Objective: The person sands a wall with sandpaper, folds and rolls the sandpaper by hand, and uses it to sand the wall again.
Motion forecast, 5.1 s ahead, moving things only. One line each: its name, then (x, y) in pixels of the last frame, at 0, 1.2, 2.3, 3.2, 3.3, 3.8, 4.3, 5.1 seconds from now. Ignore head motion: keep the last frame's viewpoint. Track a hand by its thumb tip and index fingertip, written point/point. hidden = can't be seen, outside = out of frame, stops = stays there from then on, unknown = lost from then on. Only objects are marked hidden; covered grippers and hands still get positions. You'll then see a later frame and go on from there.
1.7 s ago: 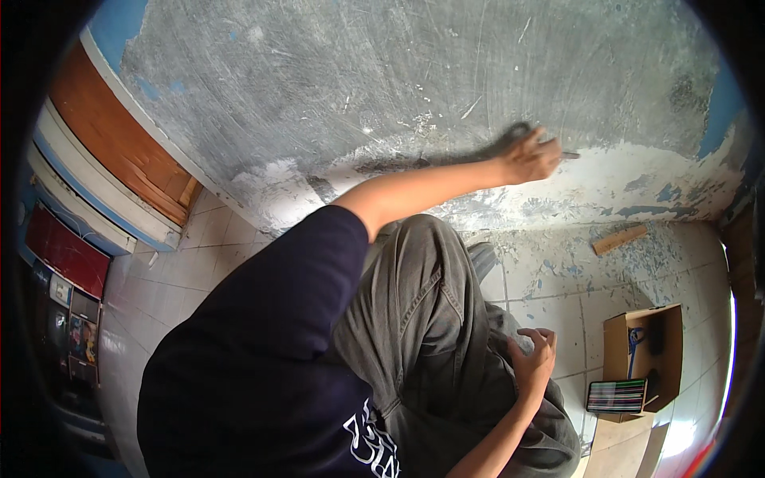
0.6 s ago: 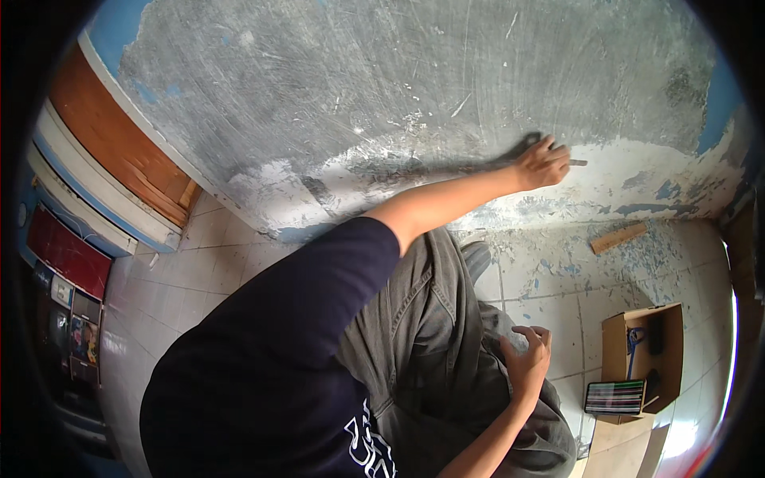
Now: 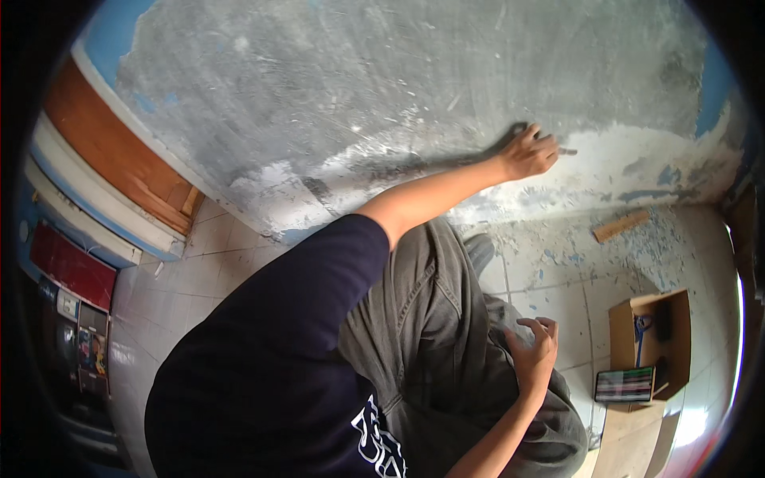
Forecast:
piece of grey sandpaper: (563, 152) (506, 154) (545, 151) (529, 148) (555, 145) (524, 151) (518, 155) (531, 150)
left hand: (546, 148)/(545, 149) (492, 156)/(500, 154) (530, 151)/(533, 150) (519, 151)/(521, 153) (540, 148)/(540, 150) (511, 154)/(515, 153) (509, 157)/(508, 159) (520, 151)/(525, 150)
right hand: (511, 330)/(526, 319) (528, 326)/(541, 315) (535, 331)/(549, 321) (531, 329)/(546, 317) stops

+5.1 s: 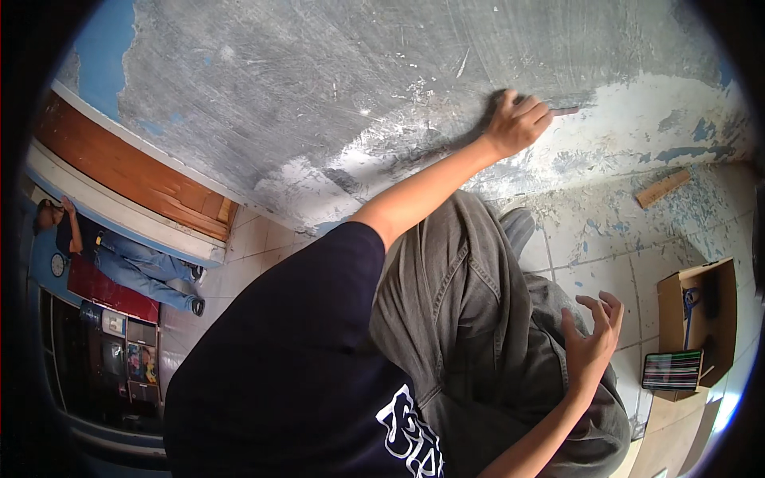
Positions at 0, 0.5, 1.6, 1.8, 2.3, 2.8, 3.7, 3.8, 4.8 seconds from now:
piece of grey sandpaper: (557, 112) (539, 118) (613, 276) (616, 281) (624, 274) (620, 261) (631, 295) (627, 287) (611, 294)
left hand: (546, 115)/(551, 114) (526, 123)/(533, 121) (616, 268)/(615, 272) (617, 275)/(616, 279) (619, 271)/(620, 278) (612, 235)/(613, 239) (605, 215)/(611, 215) stops
right hand: (572, 314)/(588, 301) (576, 316)/(592, 303) (596, 283)/(592, 284) (597, 282)/(591, 283) (605, 287)/(605, 288) (612, 286)/(607, 291) (631, 308)/(630, 316) (625, 301)/(622, 310) (623, 294)/(619, 306)

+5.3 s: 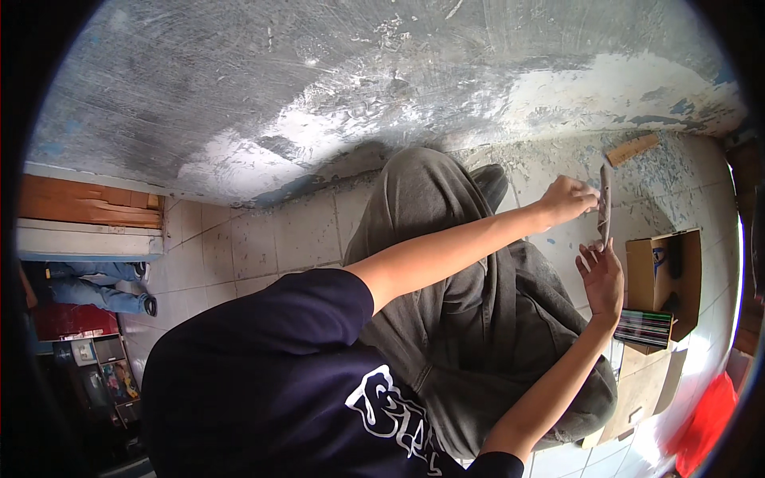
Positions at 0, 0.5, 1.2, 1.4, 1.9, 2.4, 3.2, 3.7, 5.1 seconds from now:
piece of grey sandpaper: (605, 208) (599, 215) (597, 214) (598, 213) (601, 220) (603, 210) (593, 207) (589, 271) (608, 243)
left hand: (594, 199)/(595, 198) (598, 211)/(594, 208) (598, 213)/(594, 205) (600, 214)/(595, 206) (597, 211)/(602, 208) (596, 209)/(600, 207) (591, 211)/(592, 210) (577, 258)/(588, 251) (605, 216)/(609, 200)
right hand: (615, 239)/(602, 244) (611, 232)/(597, 228) (604, 235)/(602, 222) (605, 233)/(603, 220) (598, 231)/(594, 230) (601, 231)/(604, 225) (589, 243)/(609, 228) (583, 302)/(597, 285) (612, 269)/(614, 254)

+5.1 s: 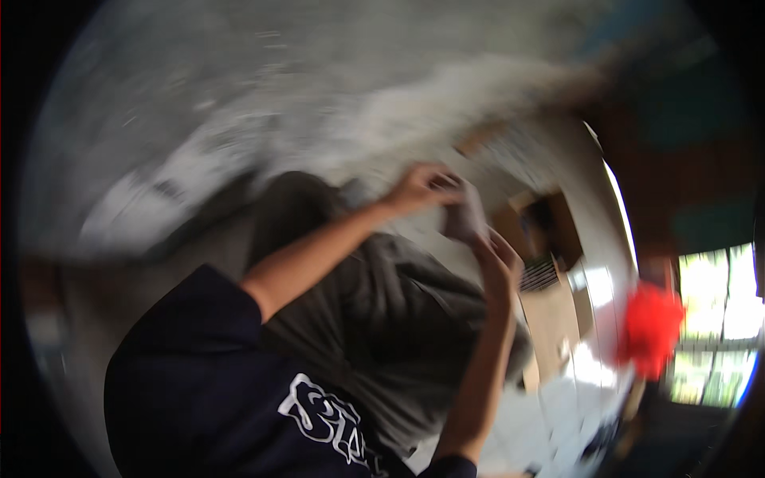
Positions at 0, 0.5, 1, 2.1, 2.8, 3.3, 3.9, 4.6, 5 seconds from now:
left hand: (454, 192)/(456, 179) (455, 186)/(447, 180) (449, 189)/(439, 186) (444, 190)/(437, 190) (446, 198)/(444, 191) (447, 195)/(442, 187) (448, 194)/(447, 189) (452, 193)/(449, 177) (451, 194)/(446, 182)
right hand: (475, 232)/(474, 221) (476, 228)/(474, 219) (480, 225)/(483, 216) (483, 223)/(488, 214) (480, 222)/(486, 214) (481, 221)/(486, 212) (480, 221)/(484, 213) (473, 221)/(476, 212) (471, 221)/(474, 212)

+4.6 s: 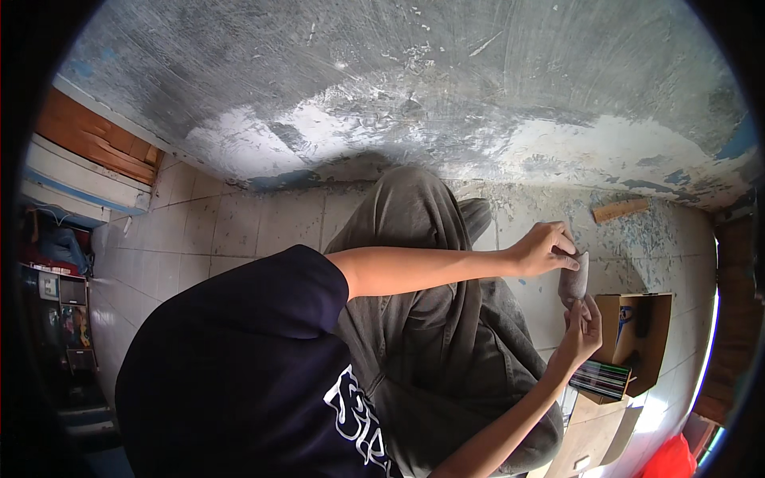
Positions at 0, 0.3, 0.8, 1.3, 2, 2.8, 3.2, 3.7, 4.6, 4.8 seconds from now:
piece of grey sandpaper: (574, 280) (570, 274) (568, 282) (561, 278) (556, 288) (576, 285) stops
left hand: (574, 263)/(577, 243) (573, 263)/(572, 248) (571, 268)/(571, 261) (570, 269)/(570, 264) (564, 280)/(563, 278) (561, 289)/(594, 266) (557, 292)/(603, 270) (556, 291)/(605, 274) stops
right hand: (579, 301)/(586, 293) (578, 300)/(584, 292) (579, 301)/(583, 292) (577, 294)/(574, 288) (560, 290)/(574, 284) (589, 301)/(604, 288) (585, 297)/(587, 292) (586, 305)/(594, 296) (579, 315)/(588, 301) (576, 313)/(586, 299)

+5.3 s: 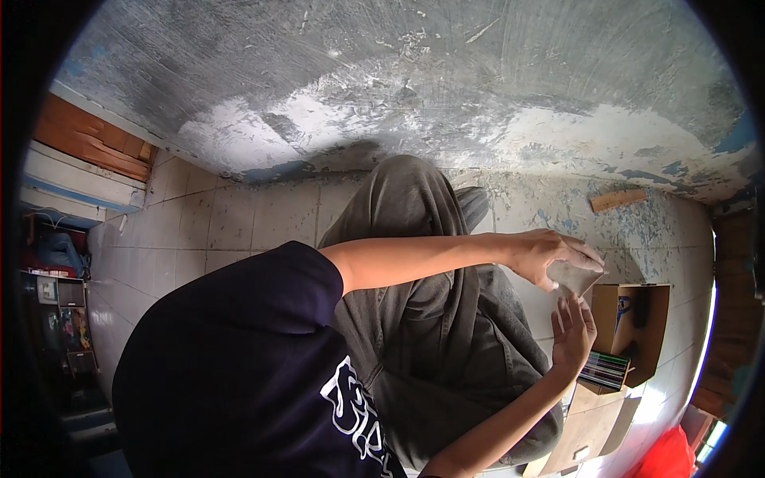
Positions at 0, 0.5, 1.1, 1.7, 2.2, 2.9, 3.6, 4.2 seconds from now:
piece of grey sandpaper: (575, 276) (570, 271) (564, 264) (539, 292) (452, 267) (426, 298) (395, 277) (437, 291)
left hand: (552, 283)/(602, 269) (553, 277)/(596, 266) (558, 283)/(593, 267) (530, 291)/(554, 295) (467, 248)/(472, 239) (448, 303)/(446, 292) (416, 276)/(413, 269) (452, 301)/(455, 286)
right hand: (573, 299)/(578, 289) (572, 295)/(570, 289) (566, 282)/(565, 277) (542, 285)/(541, 288) (461, 275)/(476, 281) (447, 313)/(450, 306) (408, 289)/(413, 280) (431, 311)/(446, 307)

